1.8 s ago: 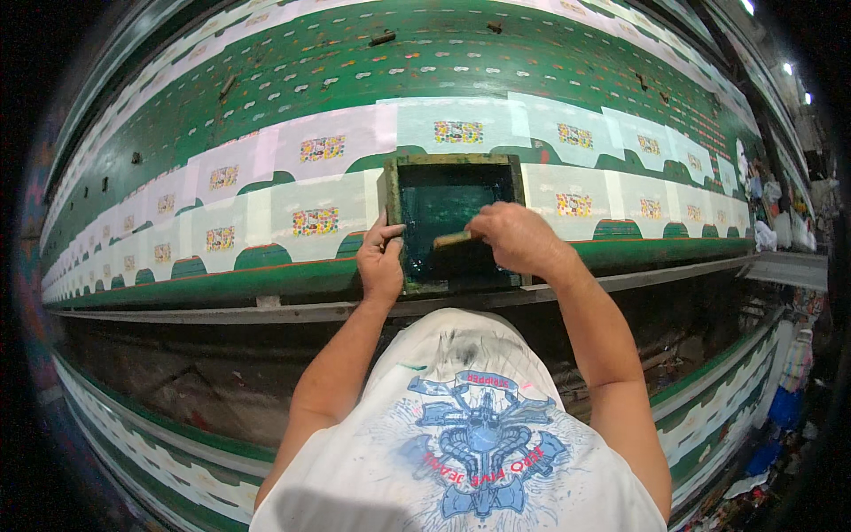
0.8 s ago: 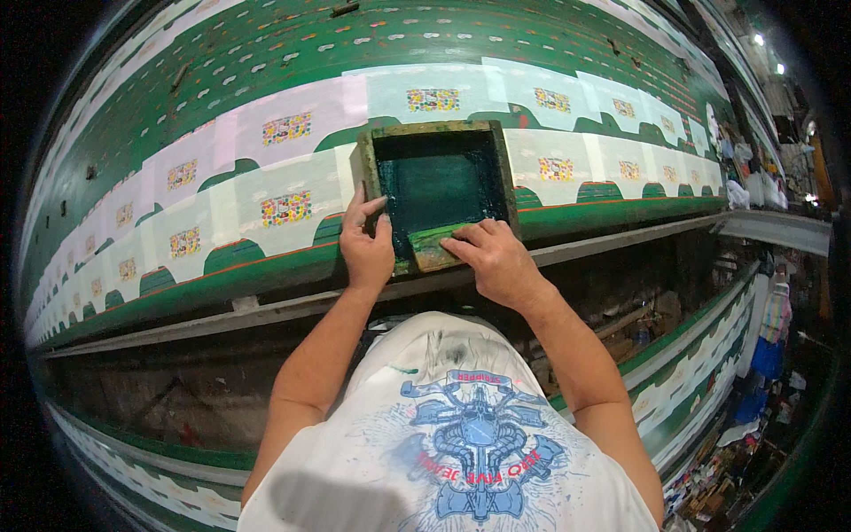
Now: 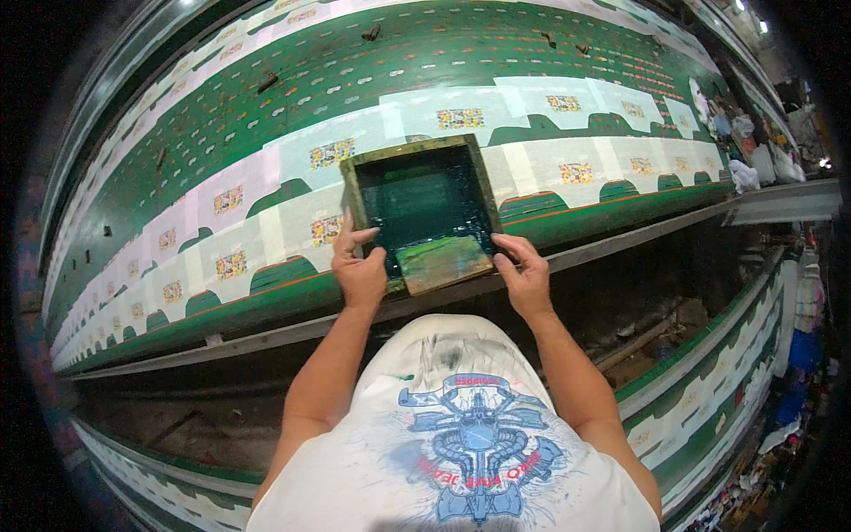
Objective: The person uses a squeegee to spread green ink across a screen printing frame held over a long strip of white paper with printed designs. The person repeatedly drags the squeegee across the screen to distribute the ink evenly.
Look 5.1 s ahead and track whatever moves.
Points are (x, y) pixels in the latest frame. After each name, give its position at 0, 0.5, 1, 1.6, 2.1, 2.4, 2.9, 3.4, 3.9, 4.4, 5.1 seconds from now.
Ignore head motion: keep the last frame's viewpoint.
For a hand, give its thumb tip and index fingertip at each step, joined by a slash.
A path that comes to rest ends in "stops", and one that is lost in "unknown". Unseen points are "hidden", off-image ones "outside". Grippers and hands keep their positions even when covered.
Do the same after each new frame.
wooden screen printing frame: (423, 213) (466, 208) (471, 209) (472, 210) (475, 210) (472, 211) (471, 203) (555, 184) (578, 184) stops
green-stained wooden squeegee: (444, 263) (484, 257) (490, 252) (484, 233) (465, 170) (472, 209) (483, 245) (569, 226) (597, 219) (598, 217) (574, 155)
left hand: (376, 247)/(375, 232) (415, 244)/(414, 232) (425, 243)/(425, 233) (427, 242)/(427, 238) (430, 242)/(411, 208) (431, 243)/(432, 240) (424, 243)/(426, 237) (514, 221)/(515, 216) (535, 217)/(537, 213) (533, 218)/(533, 214) (541, 216)/(544, 214)
right hand: (495, 258)/(495, 239) (537, 254)/(537, 236) (515, 268)/(497, 253) (509, 228)/(492, 222) (497, 171)/(471, 163) (503, 210)/(477, 200) (506, 258)/(491, 242) (593, 236)/(589, 223) (618, 228)/(617, 218) (620, 228)/(613, 214) (594, 158)/(578, 151)

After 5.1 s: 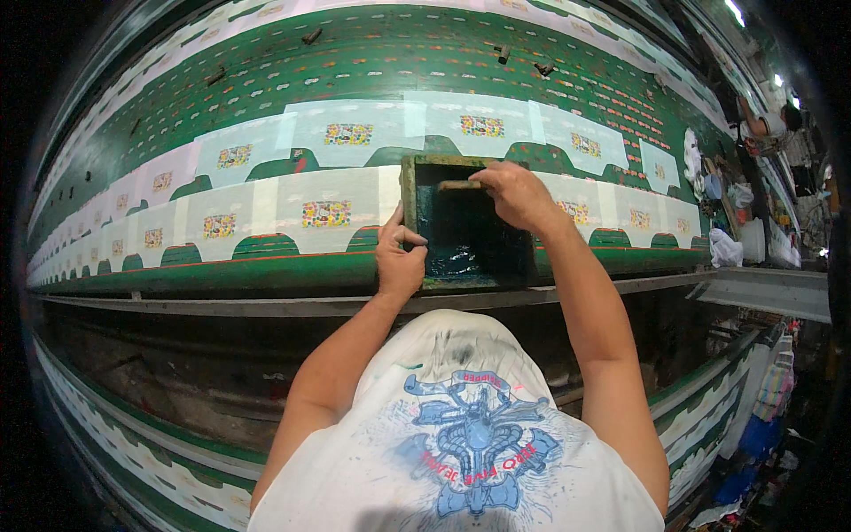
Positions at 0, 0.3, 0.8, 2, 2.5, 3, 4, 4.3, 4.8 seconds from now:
wooden screen printing frame: (469, 223) (469, 227) (465, 225) (565, 222) (572, 222) (563, 224) (569, 227) (568, 226) (606, 221)
green-stained wooden squeegee: (469, 185) (467, 190) (465, 262) (576, 264) (581, 258) (577, 262) (576, 252) (575, 265) (607, 262)
left hand: (419, 248)/(420, 247) (419, 250)/(422, 250) (419, 249)/(421, 246) (510, 244)/(512, 241) (519, 245)/(521, 243) (523, 245)/(524, 242) (528, 240)/(529, 222) (531, 245)/(532, 221) (566, 246)/(572, 234)
right hand: (495, 192)/(476, 181) (493, 198)/(471, 184) (491, 271)/(471, 256) (598, 276)/(596, 266) (608, 268)/(605, 256) (595, 268)/(585, 257) (594, 263)/(579, 246) (592, 278)/(582, 261) (626, 274)/(624, 263)

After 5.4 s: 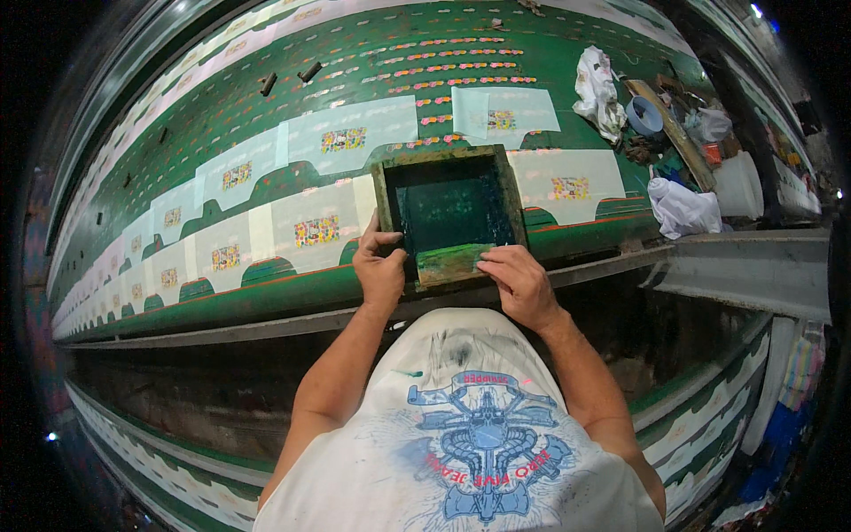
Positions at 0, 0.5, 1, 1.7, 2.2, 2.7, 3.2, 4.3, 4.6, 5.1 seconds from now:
wooden screen printing frame: (449, 217) (449, 218) (461, 218) (459, 215) (475, 205) (563, 204) (566, 203) (578, 203) stops
green-stained wooden squeegee: (456, 265) (453, 267) (450, 207) (456, 263) (483, 257) (578, 246) (586, 241) (573, 169) (576, 203) (583, 245)
left hand: (399, 252)/(398, 240) (400, 254)/(398, 245) (407, 244)/(405, 225) (412, 247)/(405, 221) (426, 251)/(429, 235) (525, 233)/(530, 220) (525, 238)/(527, 229) (733, 391)/(747, 397) (715, 402)/(724, 406) (535, 231)/(526, 199)
right hand: (498, 275)/(483, 264) (482, 275)/(466, 261) (484, 206)/(459, 199) (491, 275)/(459, 255) (518, 267)/(506, 253) (606, 257)/(597, 246) (616, 252)/(606, 240) (597, 177)/(577, 165) (601, 211)/(580, 197) (601, 263)/(590, 242)

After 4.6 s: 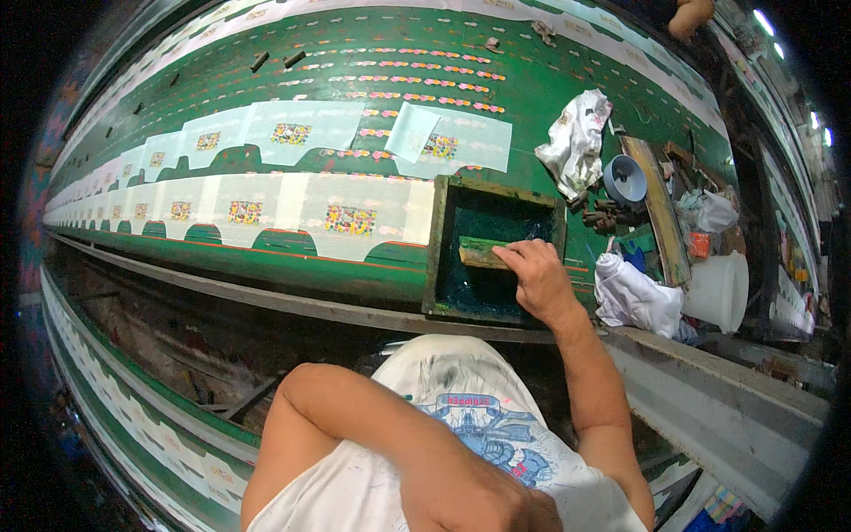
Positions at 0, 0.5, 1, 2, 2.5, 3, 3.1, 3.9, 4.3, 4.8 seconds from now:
wooden screen printing frame: (496, 253) (493, 250) (512, 241) (191, 345) (171, 398) (205, 459) (232, 476) outside outside outside
green-stained wooden squeegee: (493, 254) (486, 302) (503, 303) (223, 362) (197, 381) (200, 415) (221, 432) (343, 490) (379, 510) (438, 528)
left hand: outside (436, 272)/(433, 236) (453, 277)/(463, 262) (216, 390)/(203, 387) (210, 430)/(199, 436) (233, 453)/(231, 471) (261, 463)/(272, 497) (405, 527)/(403, 526) outside outside
right hand: (522, 271)/(499, 249) (503, 327)/(493, 301) (557, 301)/(567, 273) (224, 317)/(206, 299) (155, 329)/(161, 334) (165, 408)/(177, 415) (190, 436)/(201, 443) (287, 501)/(299, 502) (330, 526)/(342, 525) outside

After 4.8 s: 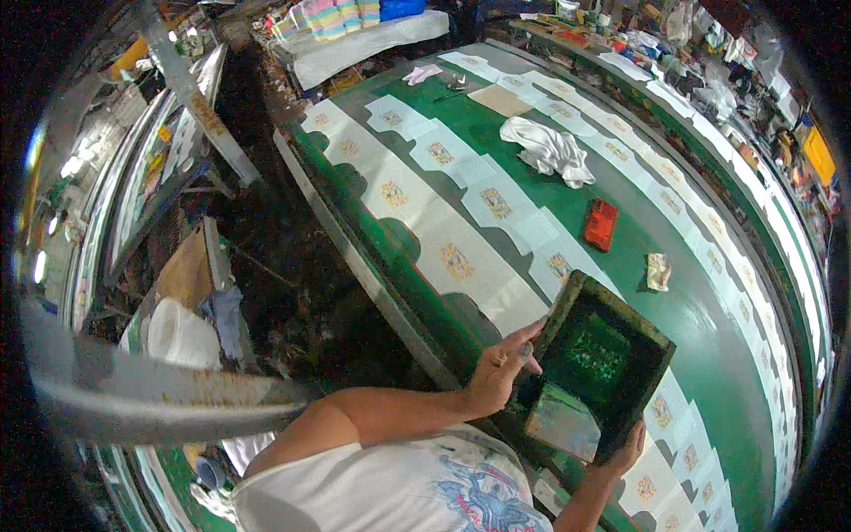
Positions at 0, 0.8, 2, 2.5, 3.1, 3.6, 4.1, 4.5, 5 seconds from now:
wooden screen printing frame: (593, 368) (540, 309) (409, 190) (397, 162) (343, 75) (322, 123) (322, 130) (318, 125) (322, 131)
green-stained wooden squeegee: (564, 422) (505, 355) (380, 228) (363, 191) (319, 94) (298, 134) (300, 140) (297, 135) (297, 134)
left hand: (529, 348)/(540, 323) (489, 277)/(494, 273) (351, 169)/(356, 170) (348, 149)/(356, 137) (321, 79)/(327, 68) (306, 121)/(310, 115) (307, 127)/(311, 121) stops
right hand: (638, 421)/(636, 404) (589, 375)/(588, 358) (460, 245)/(475, 243) (439, 208)/(447, 207) (358, 87)/(374, 88) (317, 140)/(334, 142) (318, 150)/(335, 147) (292, 149)/(294, 140) (287, 145)/(296, 132)

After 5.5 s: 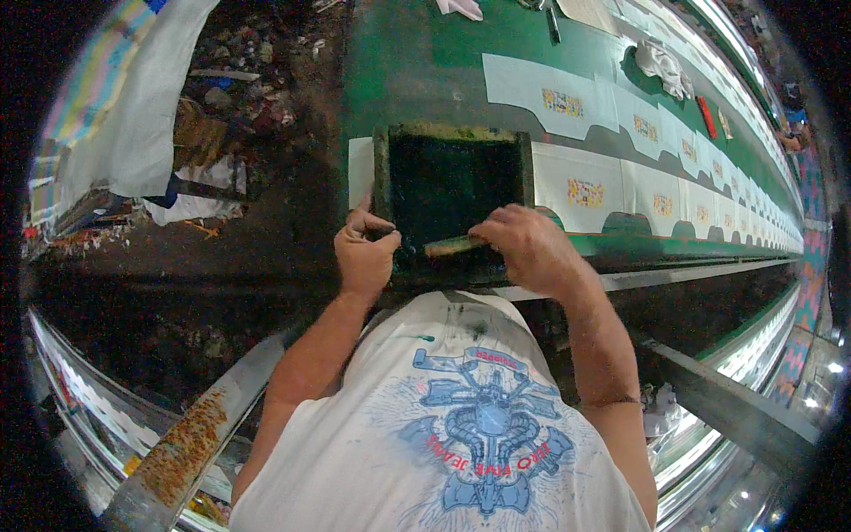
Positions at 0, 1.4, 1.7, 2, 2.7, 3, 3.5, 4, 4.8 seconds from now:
wooden screen printing frame: (455, 202) (470, 194) (548, 201) (580, 202) (581, 202) (582, 203) (566, 203) (569, 206) (578, 208)
green-stained wooden squeegee: (463, 243) (465, 256) (546, 256) (584, 253) (587, 250) (588, 250) (580, 248) (579, 161) (577, 220)
left hand: (397, 236)/(388, 231) (396, 232)/(398, 223) (485, 224)/(489, 218) (519, 222)/(522, 217) (521, 225)/(513, 191) (522, 226)/(509, 182) (516, 213)/(517, 201) (516, 208)/(517, 197) (527, 214)/(531, 197)
right hand: (504, 252)/(477, 231) (507, 283)/(498, 256) (575, 279)/(579, 260) (609, 271)/(613, 257) (619, 263)/(619, 254) (622, 264)/(621, 253) (606, 264)/(595, 242) (609, 172)/(595, 157) (608, 234)/(587, 212)

